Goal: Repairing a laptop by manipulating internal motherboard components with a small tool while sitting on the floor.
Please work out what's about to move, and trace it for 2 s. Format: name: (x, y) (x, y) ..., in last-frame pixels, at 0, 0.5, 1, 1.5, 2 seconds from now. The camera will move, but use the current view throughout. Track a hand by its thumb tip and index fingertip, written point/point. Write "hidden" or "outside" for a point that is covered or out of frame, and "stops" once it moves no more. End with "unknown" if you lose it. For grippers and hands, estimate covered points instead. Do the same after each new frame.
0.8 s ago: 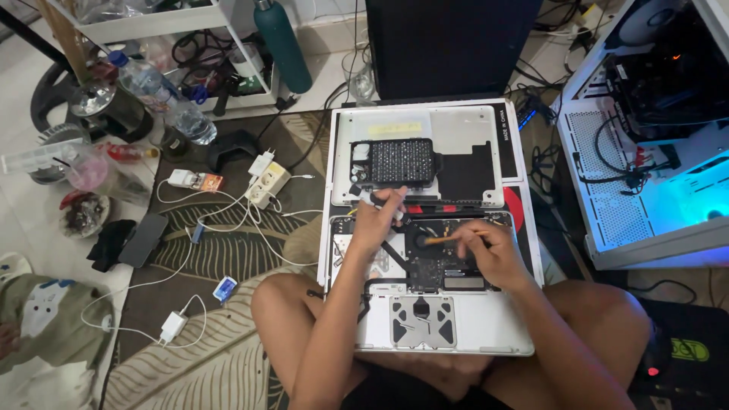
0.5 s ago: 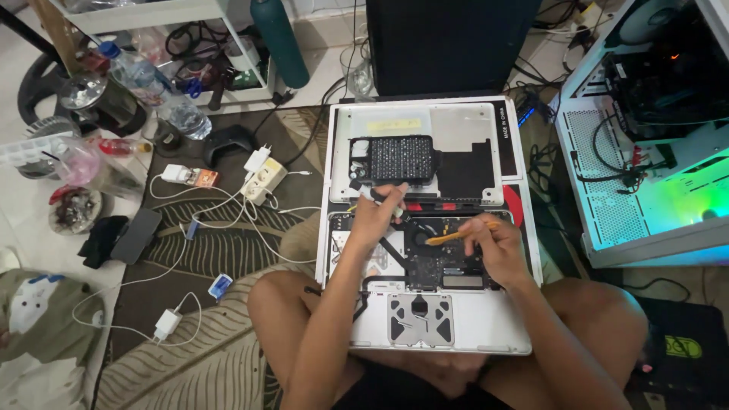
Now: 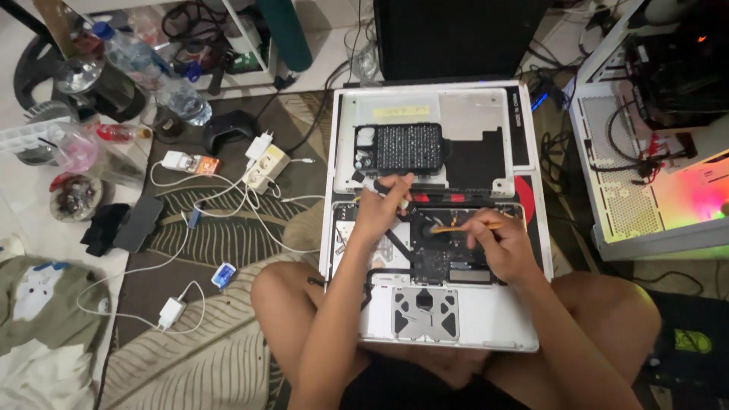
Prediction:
small wooden-handled brush: (461, 228) (456, 237) (457, 234) (456, 242) (462, 250)
right hand: (474, 219)/(463, 229) (466, 228)/(458, 243) (473, 224)/(463, 239) (468, 230)/(461, 248) (467, 239)/(467, 259)

